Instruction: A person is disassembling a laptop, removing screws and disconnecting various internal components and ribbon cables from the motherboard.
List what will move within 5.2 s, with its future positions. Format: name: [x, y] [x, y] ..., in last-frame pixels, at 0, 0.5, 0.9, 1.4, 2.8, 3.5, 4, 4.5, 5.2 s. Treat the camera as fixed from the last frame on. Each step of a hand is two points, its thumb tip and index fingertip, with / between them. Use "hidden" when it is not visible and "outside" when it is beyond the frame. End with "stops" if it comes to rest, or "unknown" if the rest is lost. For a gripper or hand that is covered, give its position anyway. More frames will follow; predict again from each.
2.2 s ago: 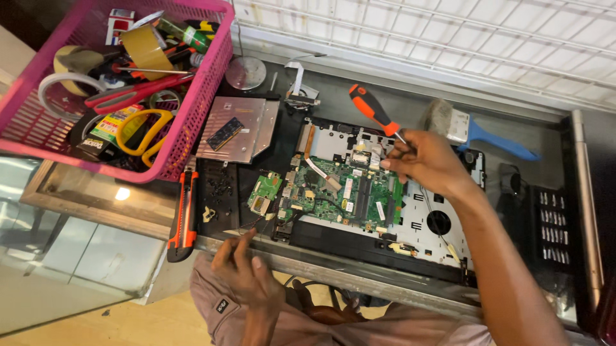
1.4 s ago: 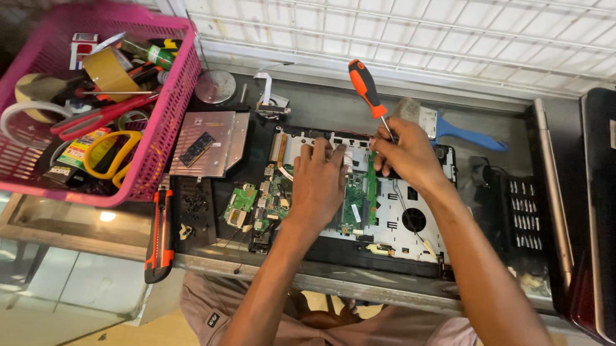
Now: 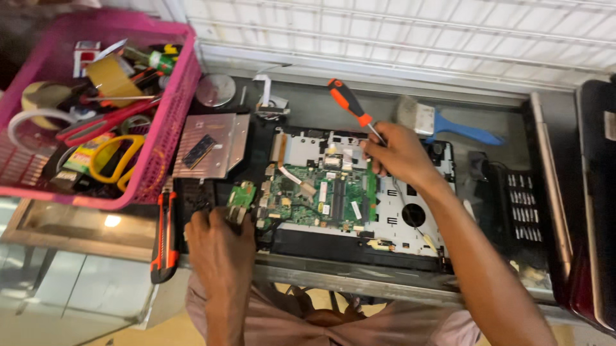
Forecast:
orange and black screwdriver: [359, 112] [375, 92] [382, 89] [377, 91] [379, 93] [385, 86] [380, 89] [372, 93] [363, 104]
small green circuit board: [241, 200] [321, 166] [348, 146] [328, 135] [351, 134] [348, 127] [351, 132] [355, 138] [351, 141]
left hand: [245, 218]/[226, 215] [321, 185]/[306, 165] [340, 163]/[339, 139] [318, 142]/[318, 129] [334, 140]/[341, 125] [337, 142]/[336, 134] [339, 130]/[344, 123] [343, 139]/[347, 131] [339, 149]/[354, 120]
right hand: [362, 143]/[375, 149] [362, 137]/[378, 133] [368, 130]/[382, 132] [370, 130]/[375, 124] [367, 131]/[371, 113] [370, 123]/[373, 110] [377, 113]/[374, 114] [366, 123]/[367, 118] [363, 134]/[362, 126]

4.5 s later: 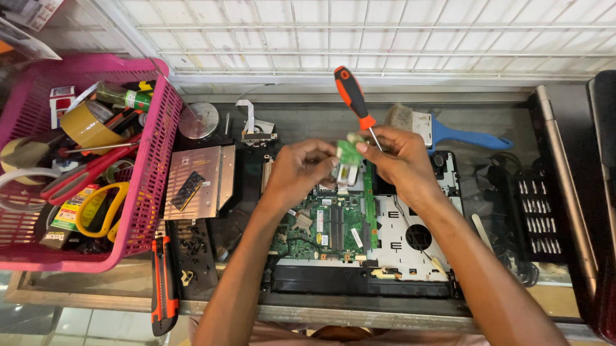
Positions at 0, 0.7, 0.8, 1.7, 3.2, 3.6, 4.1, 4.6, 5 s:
orange and black screwdriver: [361, 111] [353, 122] [357, 119] [351, 119] [351, 119] [348, 121] [339, 129] [344, 127] [344, 126]
left hand: [335, 164]/[338, 154] [332, 173]/[345, 141] [330, 174]/[340, 144] [330, 170]/[332, 141] [314, 171]/[324, 165] [315, 173]/[321, 167] [312, 164]/[322, 152] [313, 162]/[319, 152] [312, 170]/[320, 167]
right hand: [358, 145]/[359, 137] [356, 153]/[355, 144] [358, 150]/[357, 141] [352, 171]/[352, 141] [347, 170]/[349, 142] [349, 171]/[351, 142] [353, 175]/[355, 148] stops

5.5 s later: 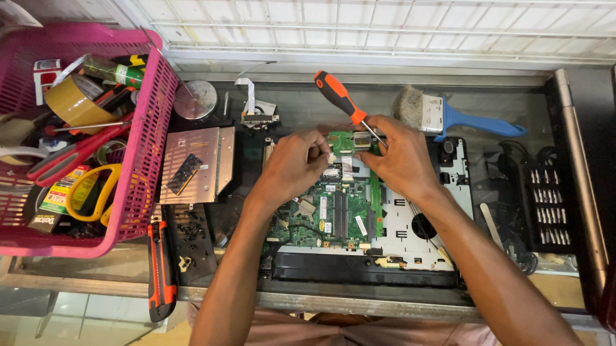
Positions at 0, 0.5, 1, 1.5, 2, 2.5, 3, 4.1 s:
orange and black screwdriver: [349, 109] [341, 118] [346, 115] [342, 119] [339, 129] [339, 129] [338, 129] [363, 111]
left hand: [325, 159]/[328, 155] [318, 152]/[325, 140] [319, 148]/[319, 141] [319, 149]/[324, 137] [318, 151]/[323, 142] [320, 149]/[323, 142] [320, 148]/[321, 143] [352, 170]/[363, 162]
right hand: [362, 153]/[363, 125] [356, 158]/[359, 126] [362, 159]/[362, 128] [359, 160]/[359, 128] [361, 162]/[357, 134] [359, 163]/[358, 132] [358, 164]/[357, 134] [375, 152]/[372, 129]

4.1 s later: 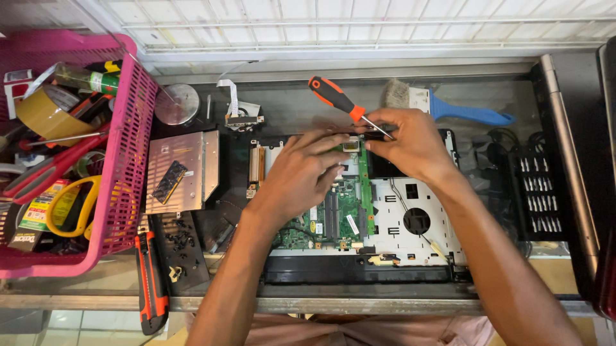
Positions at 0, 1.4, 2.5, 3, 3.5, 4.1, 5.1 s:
orange and black screwdriver: [348, 107] [345, 107] [343, 110] [340, 114] [339, 115] [360, 87] [427, 70]
left hand: [339, 169]/[350, 159] [341, 162]/[347, 148] [345, 153]/[354, 154] [303, 145]/[313, 142] [309, 150]/[316, 147] [307, 149]/[316, 145] [310, 142]/[320, 135]
right hand: [363, 148]/[359, 125] [369, 134]/[357, 120] [365, 139]/[356, 123] [356, 151]/[355, 125] [358, 150]/[354, 125] [372, 122]/[365, 109] [394, 103]/[392, 106]

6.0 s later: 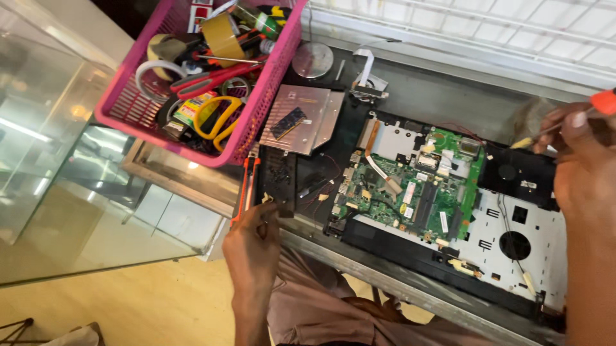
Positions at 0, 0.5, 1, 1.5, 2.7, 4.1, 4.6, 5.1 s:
orange and black screwdriver: [603, 103] [603, 102] [609, 99] [605, 98] [606, 92] [593, 93] [597, 93] outside
left hand: [272, 218]/[275, 207] [267, 210]/[269, 195] [266, 197]/[268, 173] [263, 201]/[275, 175] [285, 167]/[286, 167] [271, 178]/[281, 168] [280, 170]/[280, 167] [376, 152]/[387, 146]
right hand: [573, 113]/[571, 128] [572, 116]/[573, 123] [569, 113]/[559, 123] [564, 115]/[561, 126] [557, 113]/[554, 118] [543, 117]/[541, 115] [546, 117]/[544, 117] [562, 129]/[546, 128]

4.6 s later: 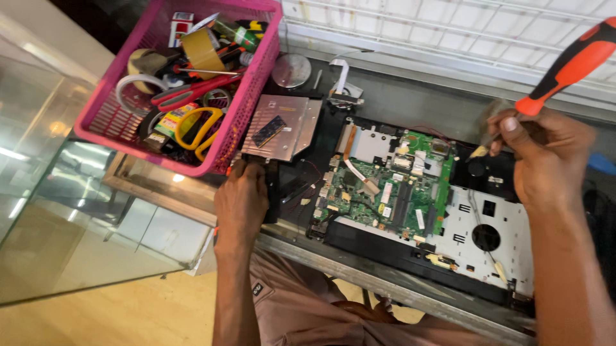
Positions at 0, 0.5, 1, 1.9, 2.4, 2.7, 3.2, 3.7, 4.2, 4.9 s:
orange and black screwdriver: [542, 96] [573, 112] [566, 131] [555, 136] [547, 128] [547, 127] [552, 125] [547, 123] [558, 123] [585, 64]
tiny black screw: hidden hidden [434, 122] [433, 116] [437, 126] [438, 126] [449, 130] [452, 130] [455, 124] [473, 106]
left hand: [260, 179]/[261, 176] [350, 157]/[359, 152] [426, 125]/[431, 124] [416, 126]/[421, 116] [383, 142]/[412, 137] [389, 148]/[411, 143] [397, 154]/[418, 152] [409, 157]/[433, 164] [395, 138]/[409, 139] [398, 152]/[423, 146]
right hand: [501, 120]/[500, 119] [513, 130]/[499, 129] [512, 128]/[500, 129] [503, 127]/[489, 128] [494, 122]/[487, 128] [495, 119]/[484, 126] [499, 116]/[489, 126] [495, 117]/[487, 127] [504, 114]/[493, 122] [512, 85]/[508, 90]

